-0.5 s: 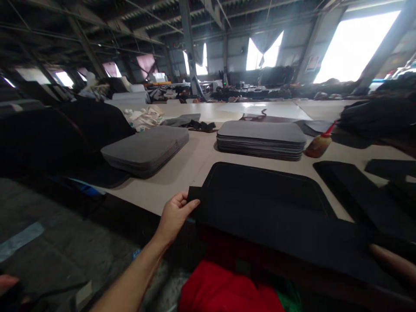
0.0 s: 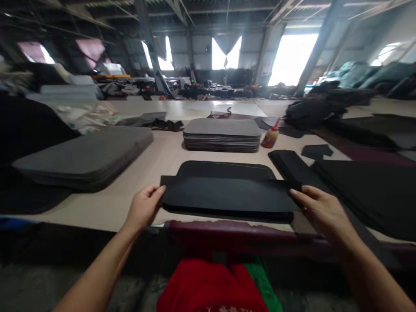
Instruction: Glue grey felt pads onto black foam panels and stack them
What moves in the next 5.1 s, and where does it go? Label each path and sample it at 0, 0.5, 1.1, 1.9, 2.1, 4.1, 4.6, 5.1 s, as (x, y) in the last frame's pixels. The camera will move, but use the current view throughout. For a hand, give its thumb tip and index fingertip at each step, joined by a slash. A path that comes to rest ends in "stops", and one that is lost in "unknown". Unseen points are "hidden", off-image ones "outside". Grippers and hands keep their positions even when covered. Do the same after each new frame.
long black fabric strip: (228, 196) (224, 199) (224, 202) (224, 203) (224, 203) (232, 209) stops
left hand: (169, 187)/(167, 192) (168, 190)/(164, 193) (171, 191)/(165, 195) (170, 191)/(164, 194) (170, 191)/(164, 195) (170, 197)/(166, 202) (168, 199)/(164, 203) (162, 196)/(162, 192)
right hand: (291, 191)/(297, 195) (289, 194)/(298, 203) (287, 201)/(294, 208) stops

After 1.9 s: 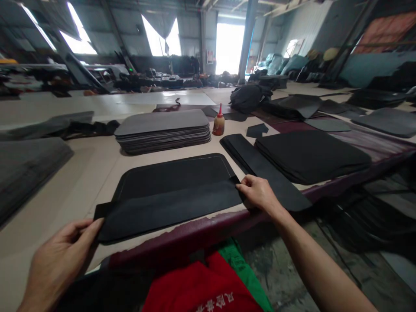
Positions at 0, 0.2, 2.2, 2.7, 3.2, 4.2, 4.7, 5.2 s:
long black fabric strip: (179, 208) (179, 208) (190, 210) (191, 210) (191, 207) (180, 210) (181, 207) (188, 207)
left hand: (101, 220)/(95, 227) (101, 221)/(95, 228) (105, 228)/(100, 236) (103, 231)/(98, 239) (91, 231)/(91, 225) (184, 242)/(182, 205) (139, 255)/(132, 219) (100, 262)/(86, 232)

